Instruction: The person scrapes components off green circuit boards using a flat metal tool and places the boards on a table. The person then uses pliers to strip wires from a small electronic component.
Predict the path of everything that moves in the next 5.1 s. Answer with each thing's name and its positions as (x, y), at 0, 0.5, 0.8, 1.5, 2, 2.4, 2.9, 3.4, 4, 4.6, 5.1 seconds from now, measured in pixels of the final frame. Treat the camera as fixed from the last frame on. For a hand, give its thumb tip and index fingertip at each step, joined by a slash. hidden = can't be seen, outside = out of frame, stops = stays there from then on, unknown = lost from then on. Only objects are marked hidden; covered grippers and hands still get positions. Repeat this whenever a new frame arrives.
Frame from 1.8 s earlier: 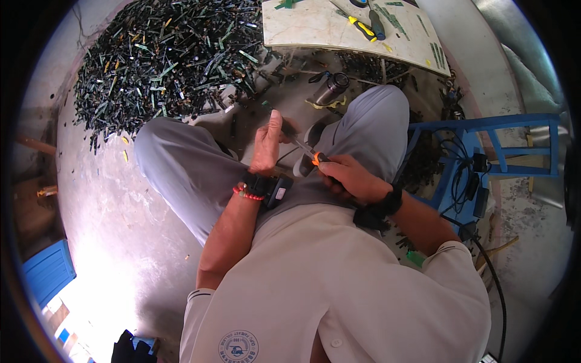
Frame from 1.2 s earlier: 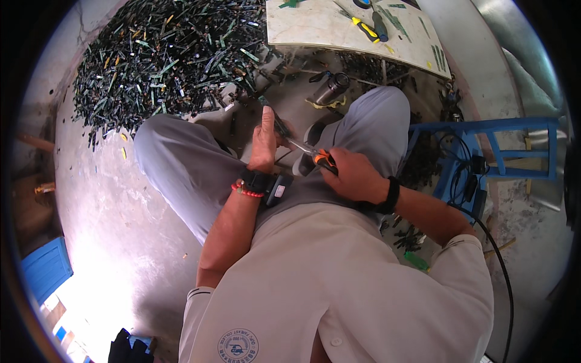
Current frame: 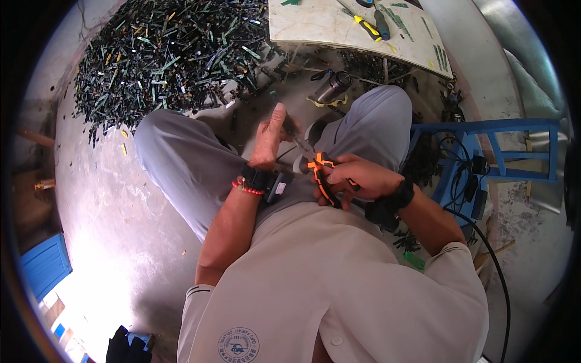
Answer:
narrow dark green circuit board strip: (289, 123) (289, 121) (289, 121) (289, 114) (287, 123) (286, 122) (281, 110) (283, 111) (272, 111) (286, 123) (278, 141)
left hand: (278, 104)/(298, 127) (283, 108)/(296, 129) (283, 107)/(295, 128) (287, 109)/(296, 130) (278, 106)/(292, 131) (278, 106)/(291, 130) (283, 108)/(295, 131) (283, 110)/(292, 134) (277, 108)/(288, 139) (267, 103)/(282, 128) (286, 114)/(283, 125)
right hand: (330, 179)/(315, 181) (323, 170)/(313, 183) (320, 159)/(306, 173) (326, 162)/(310, 168) (321, 172)/(320, 175) (322, 171)/(327, 161) (326, 158)/(309, 173) (322, 161)/(309, 176) (323, 172)/(327, 162) (325, 166)/(324, 176) (324, 169)/(320, 188)

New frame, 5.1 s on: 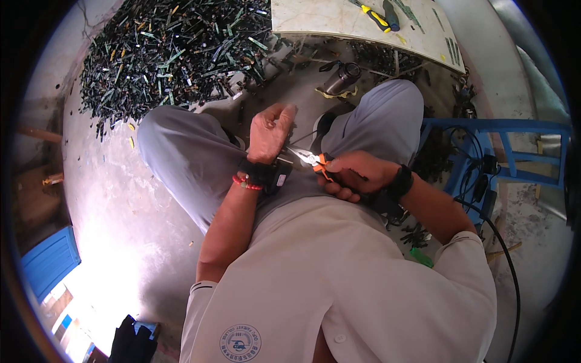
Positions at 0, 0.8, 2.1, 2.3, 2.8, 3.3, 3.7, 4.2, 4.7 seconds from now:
orange and black needle-nose pliers: (319, 162) (327, 149) (334, 112) (330, 107) (325, 116) (325, 116) (321, 107) (302, 116) (301, 126)
narrow dark green circuit board strip: (283, 134) hidden hidden hidden hidden hidden hidden (278, 89) (269, 81)
left hand: (291, 107)/(288, 119) (286, 108)/(308, 131) (283, 91)/(276, 85) (278, 104)/(270, 105) (281, 116)/(272, 118) (280, 118)/(271, 121) (284, 92)/(285, 102) (277, 83)/(281, 99) (284, 87)/(283, 101)
right hand: (329, 165)/(325, 183) (334, 152)/(324, 162) (330, 120)/(323, 116) (326, 114)/(319, 110) (323, 116)/(318, 116) (323, 111)/(321, 112) (309, 110)/(310, 117) (285, 121)/(285, 130) (287, 141)/(290, 143)

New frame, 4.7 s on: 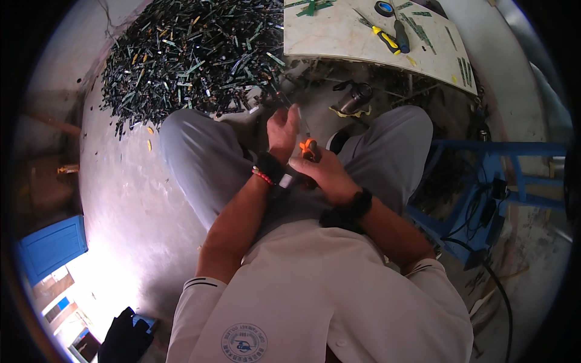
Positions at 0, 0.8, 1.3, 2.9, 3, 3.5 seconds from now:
orange and black needle-nose pliers: (308, 146) (316, 145) (314, 137) (318, 148) (318, 147) (365, 97)
narrow dark green circuit board strip: (282, 100) (283, 91) (280, 63) (281, 67) (282, 67) (304, 100)
left hand: (295, 106)/(295, 119) (285, 87)/(290, 99) (295, 62)/(296, 77) (292, 70)/(295, 87) (295, 72)/(296, 88) (313, 110)/(304, 121)
right hand: (293, 161)/(297, 162) (302, 155)/(301, 158) (293, 153)/(293, 150) (288, 171)/(298, 158) (286, 173)/(298, 158) (339, 109)/(350, 98)

